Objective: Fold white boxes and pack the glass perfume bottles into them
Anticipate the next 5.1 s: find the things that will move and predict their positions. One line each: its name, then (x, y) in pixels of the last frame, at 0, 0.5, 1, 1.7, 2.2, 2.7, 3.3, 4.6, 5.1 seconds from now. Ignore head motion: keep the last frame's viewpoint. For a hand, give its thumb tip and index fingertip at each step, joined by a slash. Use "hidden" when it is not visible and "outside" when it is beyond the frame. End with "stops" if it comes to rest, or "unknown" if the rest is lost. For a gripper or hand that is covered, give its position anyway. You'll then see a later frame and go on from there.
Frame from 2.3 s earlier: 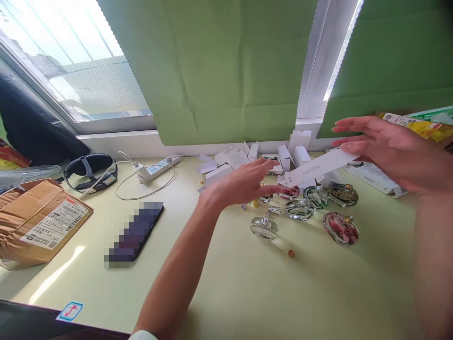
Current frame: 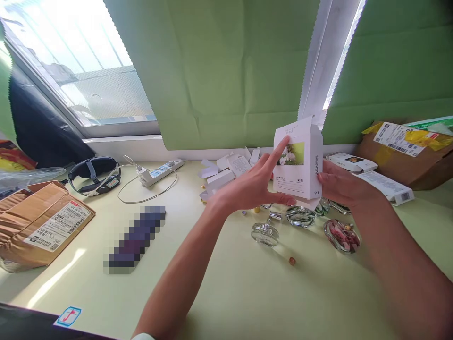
white perfume box with green flower picture: (298, 162) (304, 155) (307, 151) (318, 138) (314, 141) (311, 148) (313, 150) (291, 169) (284, 162)
left hand: (299, 204)/(293, 138) (297, 195)/(307, 138) (305, 195)/(319, 141) (296, 164)/(301, 159) (298, 166)/(298, 164) (304, 177)/(300, 164) (305, 183)/(305, 164) (285, 185)/(279, 129) (284, 173)/(279, 124)
right hand: (314, 174)/(294, 154) (322, 164)/(298, 152) (322, 160)/(299, 150) (319, 141)/(310, 132) (314, 148)/(302, 140) (320, 155)/(298, 143) (325, 156)/(299, 143) (298, 199)/(290, 148) (295, 188)/(296, 135)

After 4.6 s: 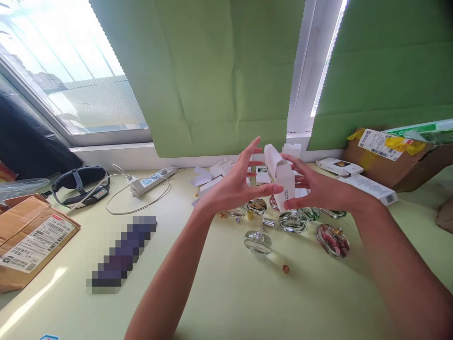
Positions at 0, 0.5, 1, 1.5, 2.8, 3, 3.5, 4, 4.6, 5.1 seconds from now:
white perfume box with green flower picture: (280, 178) (272, 171) (257, 162) (257, 163) (279, 215) (287, 225) (294, 219) (292, 212) (287, 210) (292, 208)
plain white inner box liner: hidden hidden hidden hidden (349, 188) (373, 199) (392, 185) (341, 155) (310, 159) (326, 143)
left hand: (274, 194)/(267, 139) (273, 182)/(266, 135) (252, 161)/(238, 121) (254, 165)/(242, 124) (270, 217)/(283, 176) (278, 231)/(293, 185) (285, 236)/(302, 186) (289, 220)/(297, 171) (288, 213)/(293, 168) (289, 209)/(294, 161)
right hand: (288, 207)/(279, 156) (284, 196)/(284, 144) (287, 181)/(286, 175) (278, 179)/(274, 176) (339, 166)/(307, 171) (368, 158)/(304, 155) (383, 135)/(322, 137) (367, 153)/(326, 136) (310, 165)/(321, 116) (333, 135)/(323, 129)

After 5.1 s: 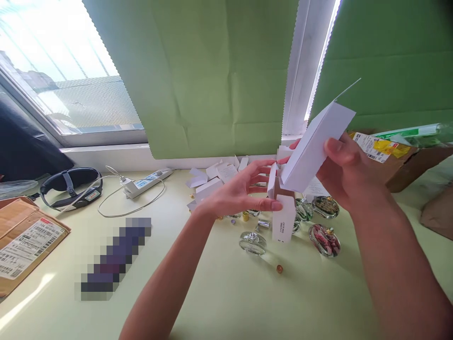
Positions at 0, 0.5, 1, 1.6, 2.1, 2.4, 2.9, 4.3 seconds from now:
white perfume box with green flower picture: (283, 210) (289, 219) (281, 222) (285, 219) (290, 202) (290, 199) (289, 195) (291, 194)
plain white inner box liner: (315, 147) (319, 155) (331, 165) (318, 160) (333, 141) (323, 142) (312, 144) (319, 139)
left hand: (281, 210)/(285, 164) (283, 216)/(288, 170) (283, 212)/(285, 172) (285, 206)/(289, 167) (292, 195)/(287, 169) (288, 194)/(289, 178) (285, 190)/(278, 178) (283, 189)/(282, 167)
right hand: (320, 140)/(313, 133) (329, 154)/(312, 142) (351, 166)/(302, 150) (329, 154)/(302, 146) (338, 134)/(330, 130) (325, 136)/(333, 132) (306, 152)/(331, 129) (318, 155)/(330, 117)

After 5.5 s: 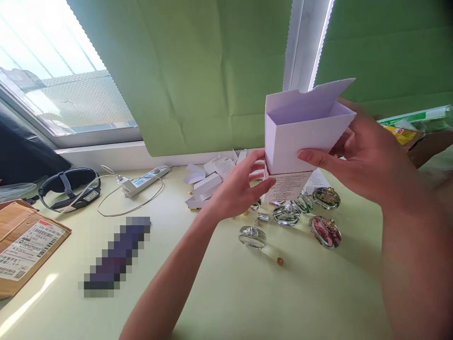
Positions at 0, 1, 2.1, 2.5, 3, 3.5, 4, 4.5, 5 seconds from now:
white perfume box with green flower picture: (287, 185) (285, 186) (284, 181) (283, 180) (283, 177) (294, 158) (289, 152) (280, 160) (281, 159)
plain white inner box liner: (304, 134) (299, 139) (295, 143) (289, 150) (284, 155) (292, 162) (289, 159) hidden hidden
left hand: (276, 182)/(278, 157) (277, 182)/(280, 154) (274, 178)/(275, 149) (272, 177)/(274, 148) (272, 175)/(274, 146) (272, 180)/(276, 141) (275, 170)/(267, 133) (264, 165)/(256, 134) (265, 166)/(255, 132)
right hand: (299, 155)/(310, 103) (307, 148)/(301, 140) (327, 126)/(319, 149) (316, 142)/(308, 154) (307, 156)/(298, 153) (308, 170)/(296, 130) (297, 170)/(283, 141) (284, 171)/(272, 146) (284, 169)/(273, 144)

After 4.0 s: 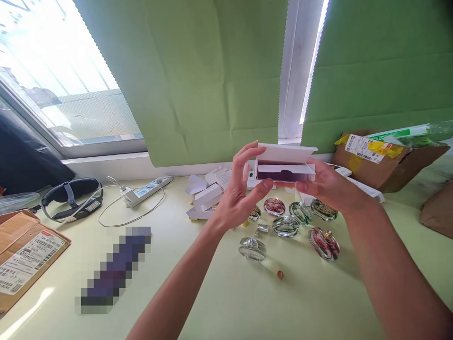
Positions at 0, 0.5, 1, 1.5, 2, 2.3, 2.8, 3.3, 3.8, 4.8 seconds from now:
white perfume box with green flower picture: (285, 168) (277, 174) (278, 173) (276, 173) (269, 171) (260, 173) (263, 172) (261, 170) (259, 173) (204, 230)
left hand: (273, 185)/(265, 152) (262, 180)/(255, 150) (264, 180)/(254, 148) (262, 181)/(255, 148) (256, 177)/(255, 154) (253, 172)/(255, 160) (257, 171)/(261, 164) (261, 174)/(262, 161) (254, 170)/(254, 166) (198, 216)/(198, 208)
right hand: (293, 184)/(279, 158) (280, 185)/(270, 161) (281, 182)/(271, 159) (280, 182)/(269, 159) (277, 177)/(264, 164) (269, 178)/(261, 167) (271, 178)/(263, 170) unknown

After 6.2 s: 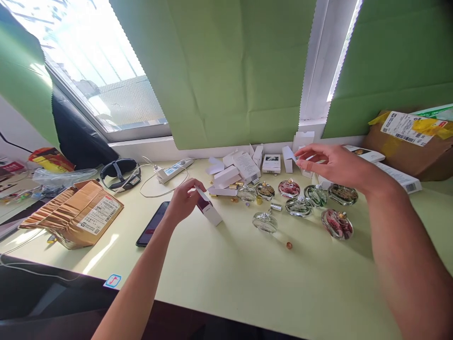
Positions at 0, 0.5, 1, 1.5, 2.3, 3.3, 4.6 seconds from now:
clear glass perfume bottle: (265, 223) (265, 223) (265, 223) (264, 220) (294, 189) (294, 203) (283, 211)
silver bottle cap: (276, 208) (276, 208) (276, 208) (276, 208) (276, 208) (275, 206) (271, 198)
left hand: (201, 193)/(204, 191) (196, 198)/(208, 189) (252, 228)/(259, 204) (259, 224)/(257, 208) (273, 213)/(271, 209) (270, 209)/(273, 207) (272, 199)/(274, 196)
right hand: (297, 163)/(294, 159) (297, 163)/(295, 159) (299, 169)/(294, 166) (292, 178)/(286, 172) (298, 194)/(291, 178) (295, 207)/(288, 194) (284, 214)/(282, 206)

